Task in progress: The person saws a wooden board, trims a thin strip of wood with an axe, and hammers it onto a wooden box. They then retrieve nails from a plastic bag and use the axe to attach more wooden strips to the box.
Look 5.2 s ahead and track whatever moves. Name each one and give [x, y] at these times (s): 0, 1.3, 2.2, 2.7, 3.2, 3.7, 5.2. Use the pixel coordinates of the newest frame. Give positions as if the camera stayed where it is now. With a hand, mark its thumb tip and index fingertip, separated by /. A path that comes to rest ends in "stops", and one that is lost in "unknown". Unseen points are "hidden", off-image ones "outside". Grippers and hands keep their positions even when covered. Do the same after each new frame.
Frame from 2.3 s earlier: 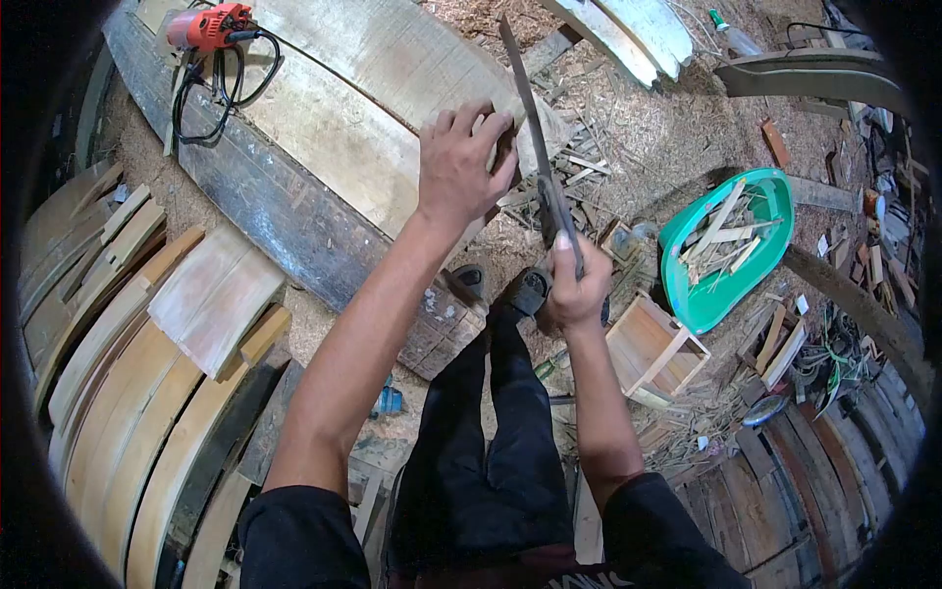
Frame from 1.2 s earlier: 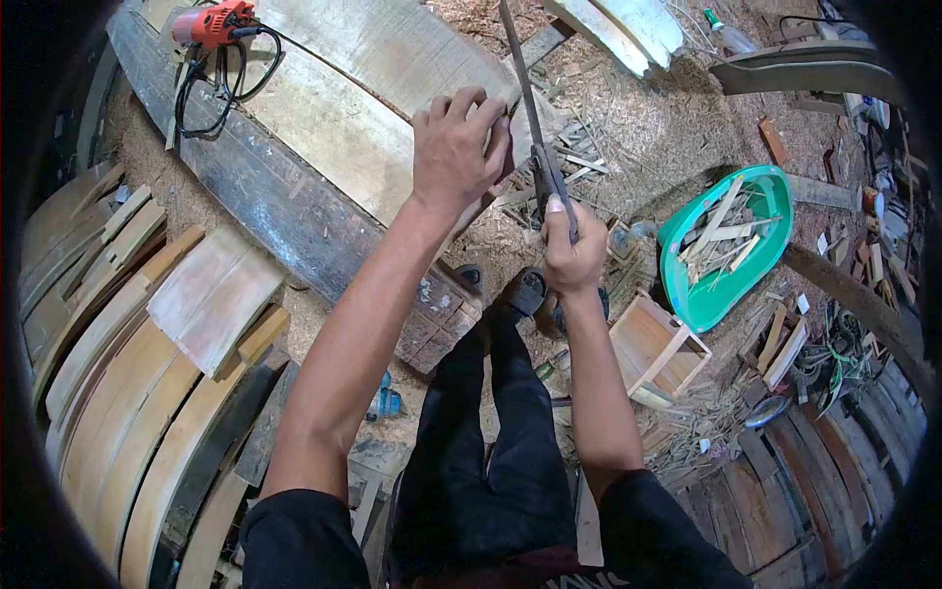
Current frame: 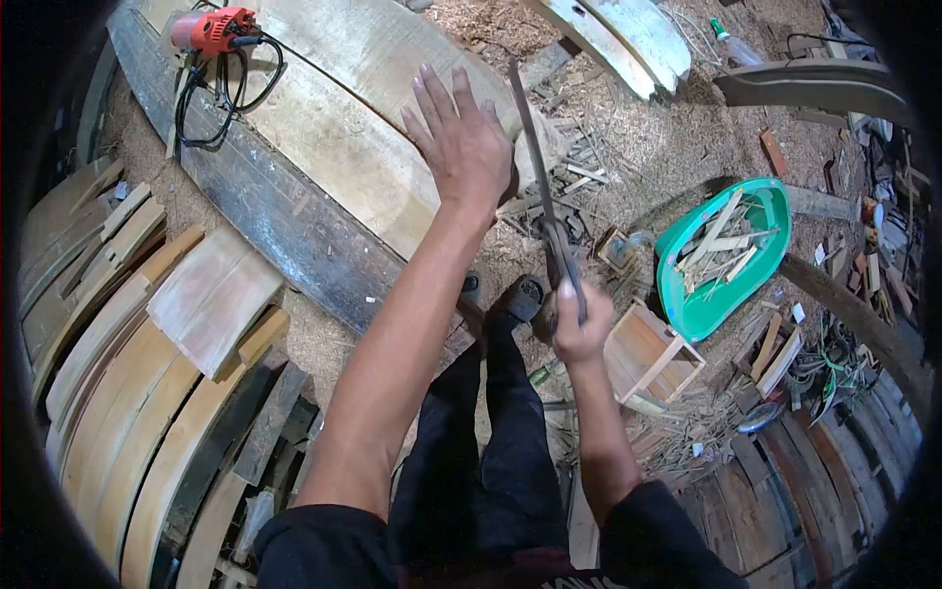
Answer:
hand saw: [548, 206] [594, 205] [554, 205] [559, 221] [568, 209] [564, 196] [557, 177]
thin wooden strip: [523, 162] [527, 152] [531, 156] [534, 165] [536, 174] [548, 160] [534, 156]
left hand: [489, 103]/[454, 71] [524, 175]/[528, 143] [518, 138]/[493, 88] unknown
right hand: [561, 274]/[562, 296] [574, 290]/[578, 294] [541, 278]/[542, 298] [548, 301]/[550, 317] [552, 285]/[553, 299] [547, 268]/[549, 284] [549, 257]/[553, 277]

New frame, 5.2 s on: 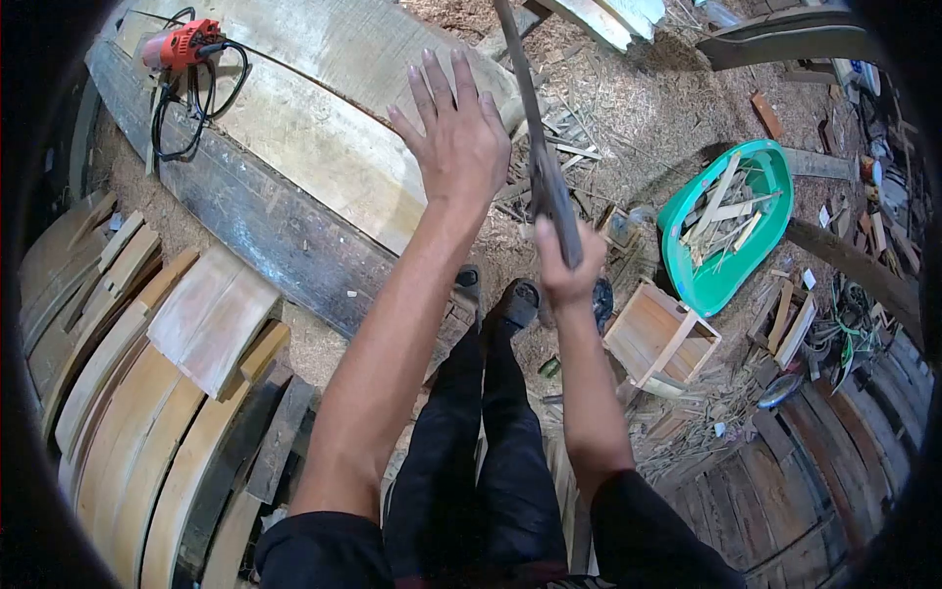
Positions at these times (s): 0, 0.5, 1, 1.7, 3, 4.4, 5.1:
hand saw: [536, 135] [543, 173] [537, 136] [535, 148] [530, 116] [534, 138] [541, 158]
thin wooden strip: [509, 118] [514, 124] [514, 118] [507, 105] stops
left hand: [485, 99]/[454, 58] [489, 99]/[454, 58] [488, 96]/[455, 53] [482, 77]/[445, 38] [480, 78]/[447, 38] [477, 73]/[442, 35] [477, 70]/[442, 34]
right hand: [538, 225]/[545, 247] [543, 260]/[550, 283] [531, 217]/[536, 237] [538, 237]/[540, 252] [533, 206]/[540, 227] [538, 227]/[544, 248] [547, 251]/[553, 267]

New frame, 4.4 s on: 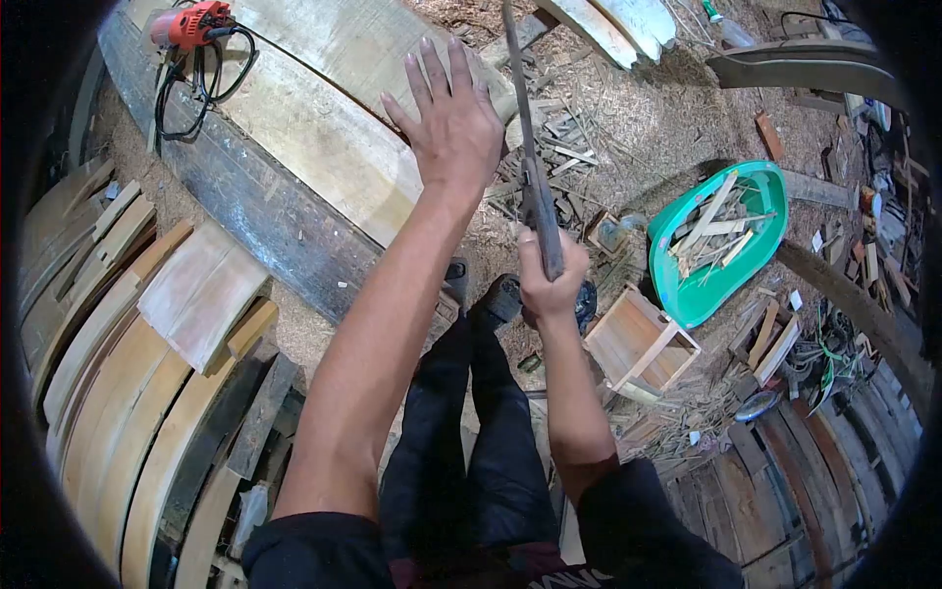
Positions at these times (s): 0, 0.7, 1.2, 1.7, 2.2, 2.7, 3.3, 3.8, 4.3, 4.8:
hand saw: [528, 150] [534, 170] [529, 192] [550, 159] [540, 149] [547, 196] [625, 238] hidden hidden hidden
thin wooden strip: [505, 110] [503, 108] [503, 106] [513, 116] [514, 119] [510, 123] [506, 129] outside hidden hidden
right hand: [524, 236]/[528, 256] [531, 260]/[535, 276] [527, 277]/[532, 293] [560, 237]/[561, 269] [537, 224]/[544, 253] [545, 276]/[542, 287] [590, 314]/[589, 335] unknown

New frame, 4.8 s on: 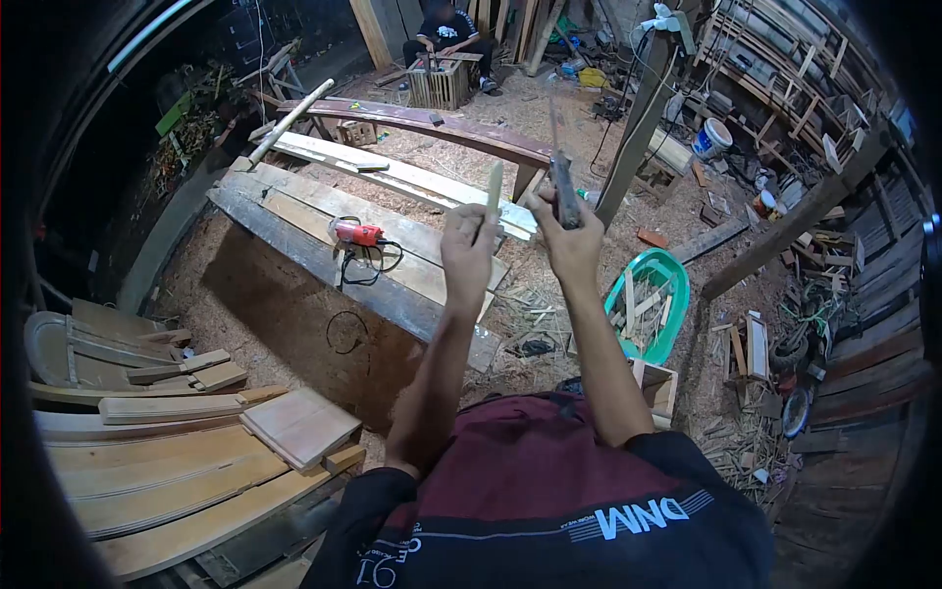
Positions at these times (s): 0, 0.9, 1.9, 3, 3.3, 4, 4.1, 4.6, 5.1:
hand saw: [559, 159] [521, 160] [526, 171] [593, 193] [699, 244] [777, 426] [778, 437] [776, 442] [722, 473]
thin wooden strip: [492, 209] [511, 215] [445, 195] [519, 199] [618, 247] [763, 379] [768, 384] [780, 392] [712, 399]
left hand: [494, 218]/[487, 210] [502, 253]/[497, 244] [457, 221]/[457, 212] [531, 226]/[537, 219] [612, 259]/[617, 252] [760, 394]/[756, 385] [764, 407]/[761, 390] [775, 416]/[772, 405] [717, 413]/[715, 413]
right hand: [533, 198]/[541, 205] [506, 193]/[510, 200] [488, 224]/[502, 217] [560, 241]/[579, 241] [655, 282]/[666, 290] [750, 438]/[755, 443] [751, 446]/[757, 453] [761, 450]/[761, 453] [731, 460]/[717, 468]

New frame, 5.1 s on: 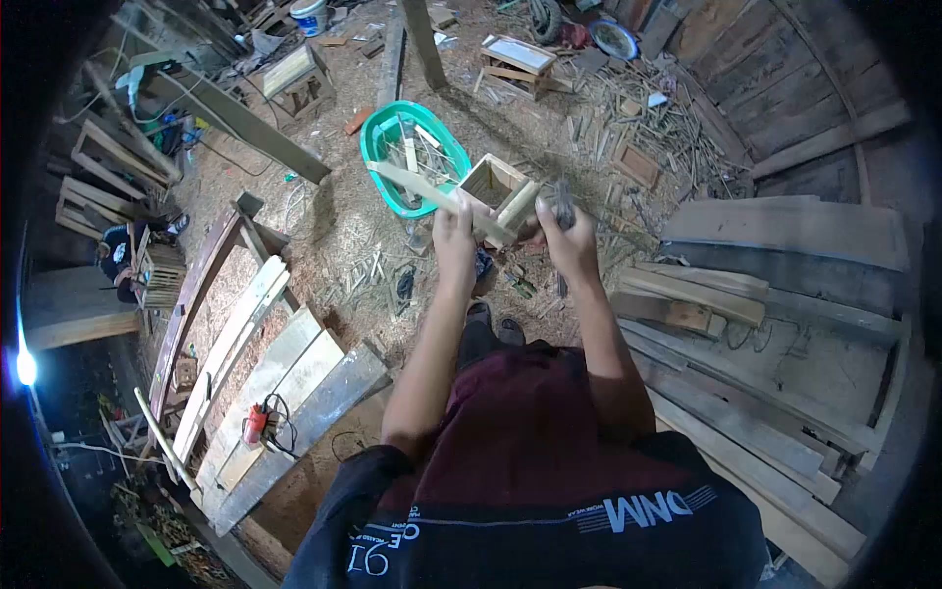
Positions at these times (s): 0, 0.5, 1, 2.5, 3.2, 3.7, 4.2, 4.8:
hand saw: [564, 206] [531, 255] [538, 203] [580, 224] [589, 244] stops
thin wooden strip: [445, 202] [466, 244] [496, 213] [488, 208] [521, 204] [512, 211] [509, 213] [508, 226]
wooden box with handle: [496, 197] [496, 197] [504, 194] [523, 197] [547, 189] stops
axe: [561, 284] [561, 284] [561, 284] [561, 284] [561, 284] [562, 262] [562, 256] [531, 237]
left hand: [465, 201]/[468, 200] [478, 247]/[478, 258] [504, 214]/[509, 213] [496, 207]/[490, 206] [526, 207]/[527, 211] [519, 216]/[517, 216] [510, 211]/[512, 213] [508, 219]/[506, 214]
right hand: [539, 203]/[543, 220] [525, 242]/[534, 249] [518, 203]/[526, 206] [549, 209]/[564, 201] [565, 204]/[575, 196] [552, 260]/[563, 257] [555, 255]/[565, 250] [528, 235]/[529, 240]

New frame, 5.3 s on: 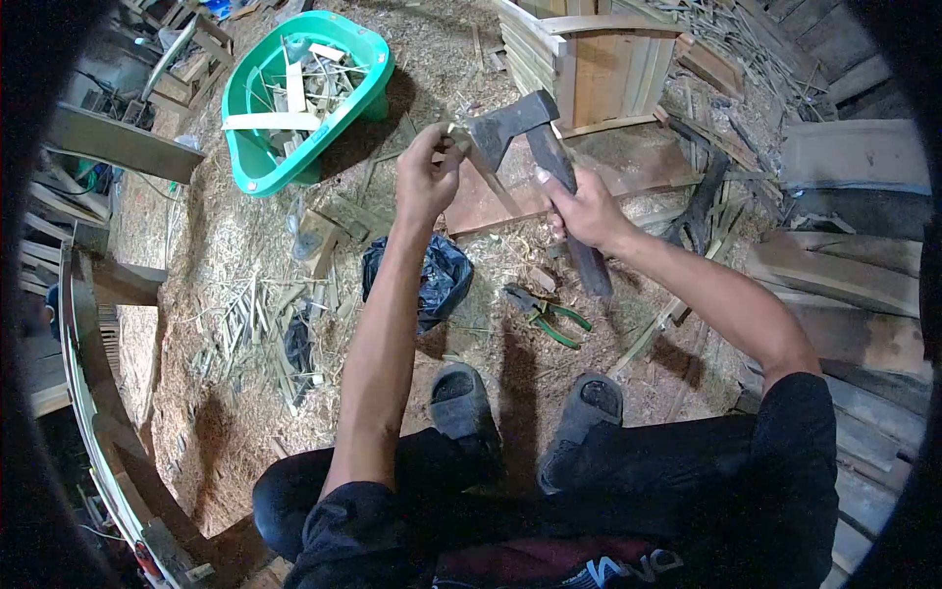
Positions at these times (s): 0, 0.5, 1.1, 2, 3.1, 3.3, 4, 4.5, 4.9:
thin wooden strip: [484, 172] [478, 164] [490, 158] [518, 156] [452, 148] [456, 147] [480, 138] [458, 152] [459, 161]
axe: [556, 174] [560, 211] [583, 197] [567, 163] [545, 178] [541, 166] [564, 183] [573, 197] [574, 200]
left hand: [461, 144]/[454, 133] [464, 147]/[455, 132] [485, 141]/[483, 136] [529, 222]/[523, 187] [420, 133]/[414, 119] [427, 131]/[419, 117] [465, 111]/[456, 100] [421, 129]/[423, 118] [425, 141]/[430, 113]
right hand: [540, 177]/[548, 194] [539, 201]/[546, 212] [562, 191]/[574, 195] [534, 171]/[539, 174] [528, 168]/[532, 187] [520, 169]/[531, 188] [540, 185]/[540, 177] [556, 197]/[562, 203] [557, 198]/[565, 208]

